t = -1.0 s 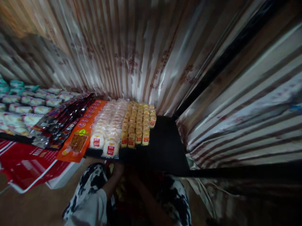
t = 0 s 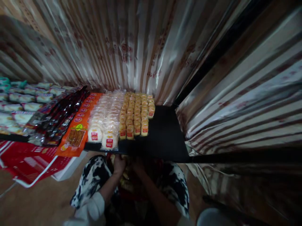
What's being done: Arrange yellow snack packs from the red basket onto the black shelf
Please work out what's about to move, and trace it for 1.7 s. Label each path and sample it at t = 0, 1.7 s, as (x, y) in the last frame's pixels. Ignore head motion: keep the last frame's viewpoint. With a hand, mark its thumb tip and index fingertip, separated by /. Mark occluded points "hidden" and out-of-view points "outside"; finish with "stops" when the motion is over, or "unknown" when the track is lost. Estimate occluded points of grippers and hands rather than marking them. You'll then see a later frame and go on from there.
right hand: (132, 160)/(130, 155) (155, 155)/(154, 147)

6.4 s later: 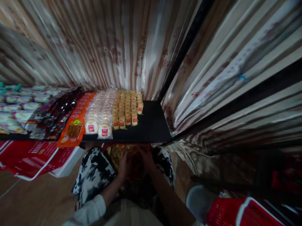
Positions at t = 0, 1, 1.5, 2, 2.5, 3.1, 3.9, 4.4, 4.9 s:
yellow snack pack: hidden (139, 143) (146, 118) (141, 111) stops
left hand: (129, 158)/(132, 153) (137, 144)/(141, 136) (147, 130)/(147, 123) (146, 120)/(142, 116) (144, 118)/(141, 114) (144, 121)/(143, 116) unknown

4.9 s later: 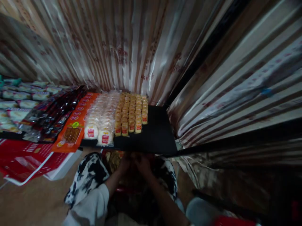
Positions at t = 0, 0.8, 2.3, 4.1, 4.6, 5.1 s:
yellow snack pack: hidden (142, 152) (145, 121) stops
left hand: (131, 159)/(132, 154) (139, 158)/(140, 151) (149, 132)/(147, 125) (143, 171)/(143, 164) unknown
right hand: (135, 157)/(134, 154) (143, 157)/(144, 151) (146, 127)/(147, 121) (142, 164)/(138, 156) (143, 165)/(140, 159) (137, 162)/(138, 155)

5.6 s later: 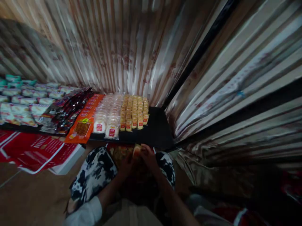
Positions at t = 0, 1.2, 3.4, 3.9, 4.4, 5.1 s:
yellow snack pack: (137, 151) (147, 122) stops
yellow snack pack: hidden hidden hidden (139, 153) (151, 137) (155, 106)
left hand: (135, 158)/(135, 153) (144, 137)/(146, 128) unknown
right hand: (139, 152)/(140, 146) (149, 125)/(149, 121) (144, 154)/(141, 152) (144, 156)/(141, 151) (154, 137)/(153, 132) (157, 108)/(157, 105)

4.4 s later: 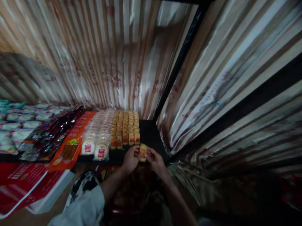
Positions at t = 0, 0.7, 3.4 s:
yellow snack pack: (143, 153) (146, 119) (140, 117)
left hand: (140, 154)/(141, 148) (147, 127)/(148, 123) unknown
right hand: (145, 154)/(143, 148) (147, 122)/(147, 118) (134, 178)/(130, 175)

